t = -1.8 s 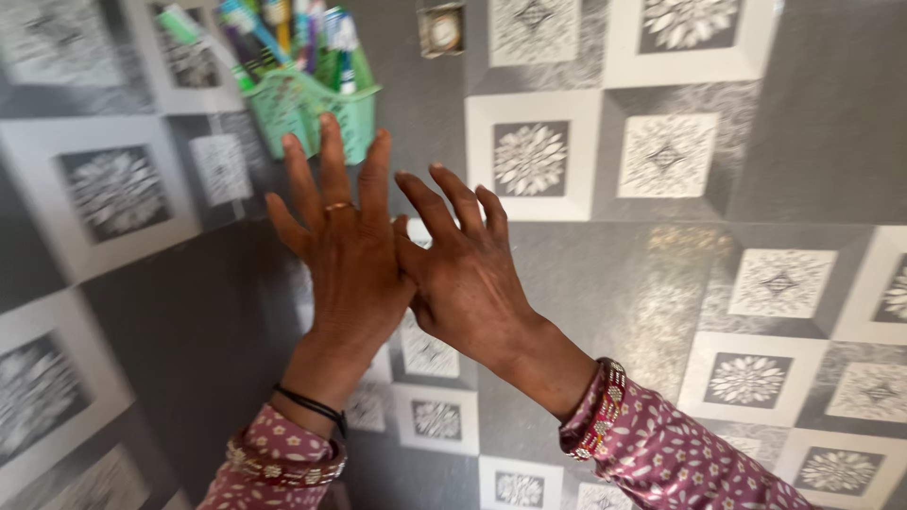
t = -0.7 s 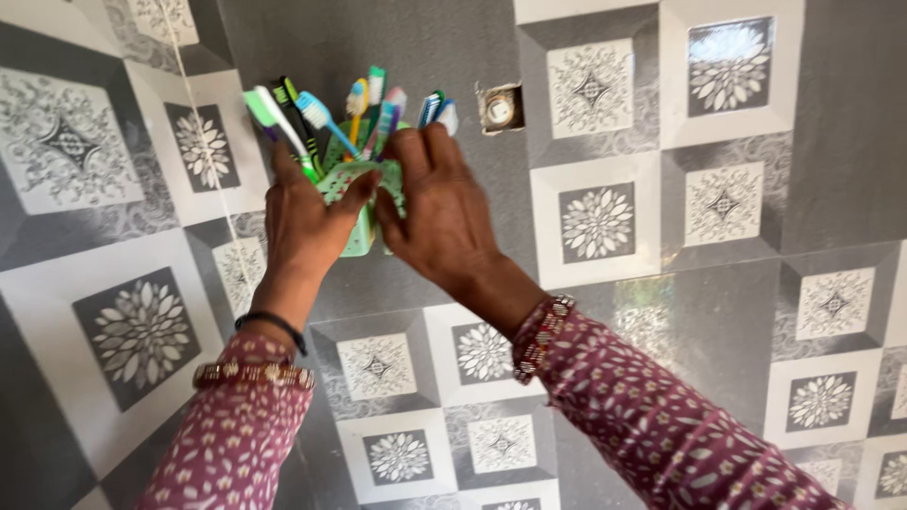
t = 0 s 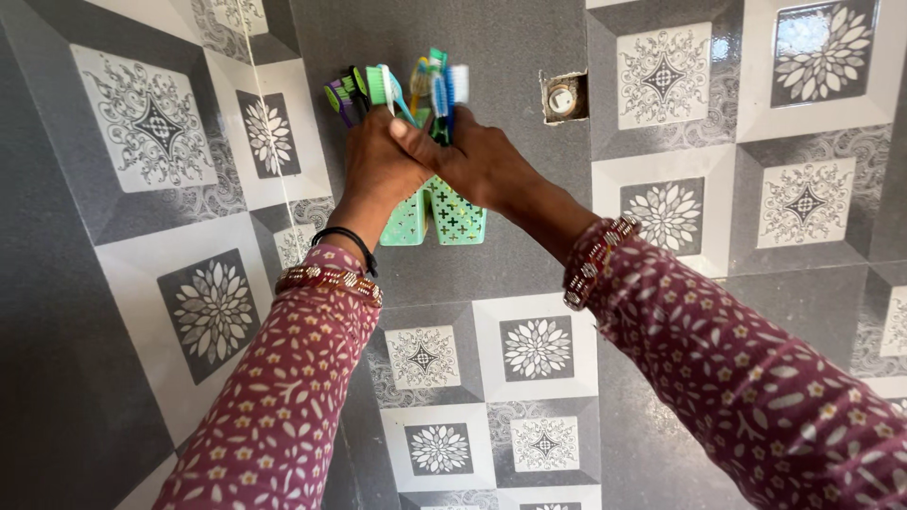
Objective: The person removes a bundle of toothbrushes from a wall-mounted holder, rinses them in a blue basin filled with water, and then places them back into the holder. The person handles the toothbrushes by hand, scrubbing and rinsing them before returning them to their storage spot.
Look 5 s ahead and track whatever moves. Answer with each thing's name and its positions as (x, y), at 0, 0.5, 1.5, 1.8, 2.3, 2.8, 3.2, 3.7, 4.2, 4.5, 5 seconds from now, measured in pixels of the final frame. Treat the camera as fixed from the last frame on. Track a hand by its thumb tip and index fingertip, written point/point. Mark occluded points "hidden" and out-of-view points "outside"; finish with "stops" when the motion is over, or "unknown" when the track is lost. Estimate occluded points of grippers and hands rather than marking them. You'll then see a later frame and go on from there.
bundle of colorful toothbrushes: (408, 125) (420, 112) (420, 84) (407, 24) outside outside outside outside outside outside outside
left hand: (445, 140)/(416, 131) (435, 112)/(409, 101) (436, 53)/(407, 66) outside outside outside outside outside outside outside outside
right hand: (402, 129)/(449, 130) (381, 95)/(436, 121) (429, 169)/(445, 137) (433, 182)/(439, 140) (406, 175)/(427, 124) (361, 184)/(396, 153) (326, 155)/(353, 124) (413, 27)/(437, 5) (482, 17)/(471, 36) outside outside

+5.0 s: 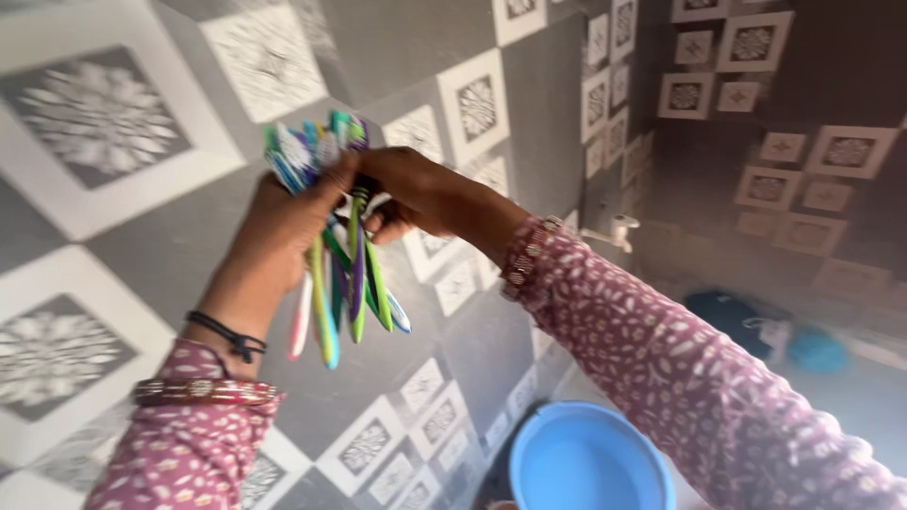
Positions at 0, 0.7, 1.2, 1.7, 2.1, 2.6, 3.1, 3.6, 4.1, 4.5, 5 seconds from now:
bundle of colorful toothbrushes: (337, 229) (524, 309) (580, 398) (603, 402) (621, 440) (633, 478) (610, 500) outside (614, 507) outside (628, 478)
left hand: (351, 166)/(349, 175) (548, 283)/(535, 287) (587, 371)/(584, 379) (619, 384)/(615, 387) (642, 447)/(632, 434) (665, 494)/(646, 470) outside/(635, 495) outside/(642, 506) outside/(643, 500) outside/(639, 508) (650, 469)/(637, 459)
right hand: (348, 156)/(348, 195) (529, 236)/(530, 280) (563, 343)/(579, 376) (593, 363)/(615, 346) (634, 406)/(648, 424) (654, 448)/(663, 470) (644, 489)/(647, 498) (632, 483)/(637, 482) (655, 486)/(663, 492) (626, 461)/(636, 459) (649, 422)/(651, 429)

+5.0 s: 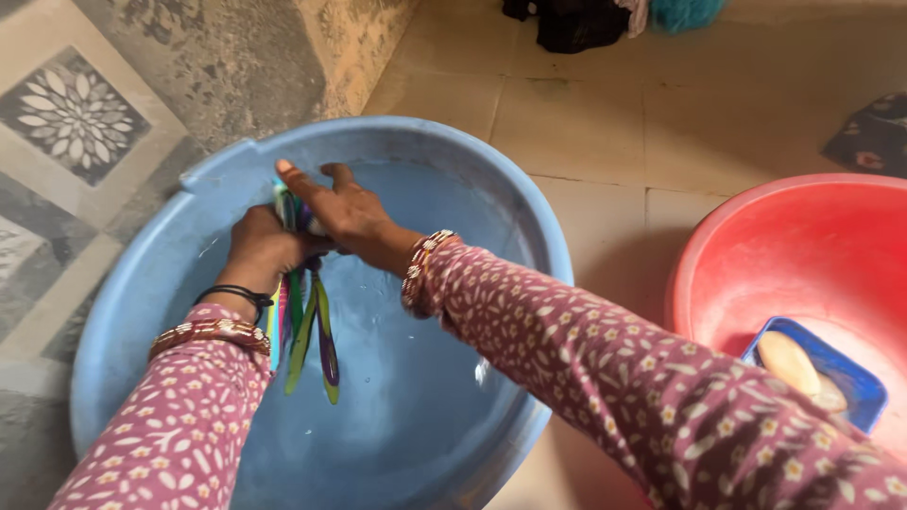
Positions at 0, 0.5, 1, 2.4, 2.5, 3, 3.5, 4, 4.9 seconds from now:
bundle of colorful toothbrushes: (300, 280) (313, 274) (339, 285) (367, 291) (359, 290) (366, 291) (362, 294) (356, 281) (394, 261)
left hand: (335, 246)/(315, 235) (305, 223)/(303, 221) (301, 227)/(245, 232) (321, 253)/(314, 283) (325, 259)/(314, 284) (307, 247)/(306, 302) (338, 269)/(324, 284) (327, 249)/(319, 269) (330, 236)/(332, 269)
right hand: (292, 170)/(325, 173) (272, 271)/(285, 249) (343, 321)/(340, 286) (381, 312)/(355, 278) (386, 302)/(363, 274) (386, 311)/(379, 287) (389, 318)/(380, 290) (365, 315)/(361, 276) (400, 282)/(381, 255)

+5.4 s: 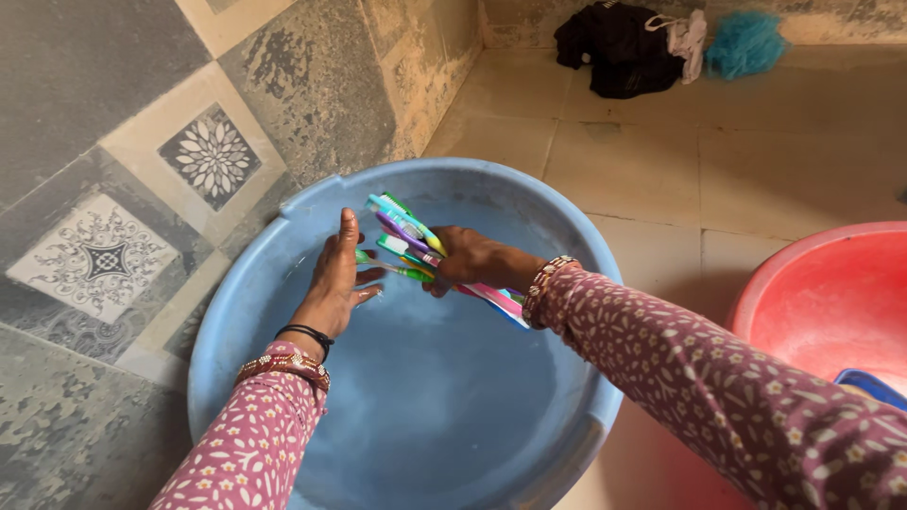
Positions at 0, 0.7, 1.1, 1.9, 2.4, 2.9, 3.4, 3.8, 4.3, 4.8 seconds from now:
bundle of colorful toothbrushes: (437, 262) (398, 274) (323, 222) (343, 232) (320, 242) (386, 344) (364, 340) (361, 336) (363, 334) (379, 243)
left hand: (343, 215)/(362, 237) (399, 224)/(401, 233) (315, 174)/(315, 180) (345, 201)/(334, 191) (332, 199)/(308, 202) (405, 312)/(386, 301) (396, 339)/(399, 307) (399, 328)/(404, 295) (405, 323)/(405, 287) (396, 198)/(371, 175)
right hand: (433, 290)/(422, 266) (378, 283)/(376, 280) (366, 299)/(371, 299) (362, 210)/(367, 255) (385, 313)/(396, 305) (413, 336)/(425, 323) (436, 275)/(434, 264) (407, 264)/(410, 295) (399, 239)/(396, 262) (396, 161)/(382, 174)

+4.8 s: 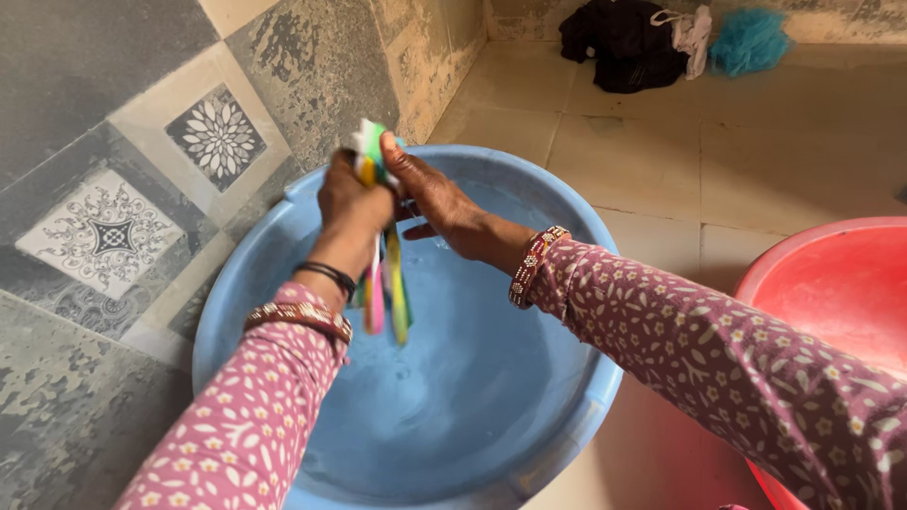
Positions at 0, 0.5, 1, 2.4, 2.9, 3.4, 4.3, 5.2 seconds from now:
bundle of colorful toothbrushes: (378, 227) (349, 194) (360, 192) (385, 140) (414, 112) (408, 120) (521, 99) (446, 115)
left hand: (395, 183)/(370, 161) (369, 143)/(343, 126) (383, 139)/(362, 125) (396, 118)/(370, 99) (386, 122)/(393, 132) (390, 95)/(381, 115) (481, 36)/(491, 75) (389, 34)/(439, 100)
right hand: (397, 143)/(381, 160) (343, 265)/(351, 225) (354, 263)/(371, 250) (386, 207)/(397, 204) (403, 161)/(412, 139) (371, 160)/(377, 144) (495, 134)/(494, 119) (408, 145)/(414, 133)

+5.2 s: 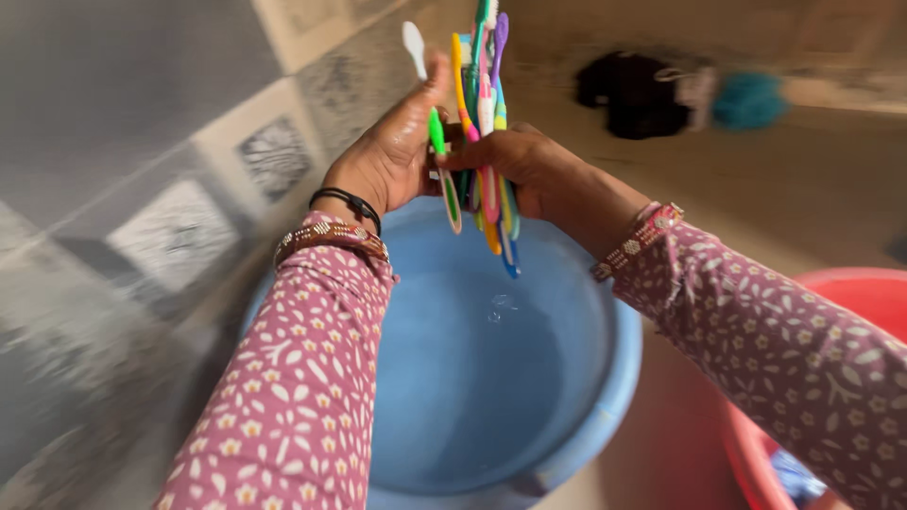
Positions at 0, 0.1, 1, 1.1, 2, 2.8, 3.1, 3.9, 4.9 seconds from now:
bundle of colorful toothbrushes: (479, 139) (444, 155) outside outside outside outside outside outside outside
left hand: (435, 64)/(472, 123) (441, 120)/(457, 166) outside outside outside outside outside outside outside
right hand: (442, 165)/(446, 153) (431, 197)/(441, 173) outside outside outside outside outside outside outside

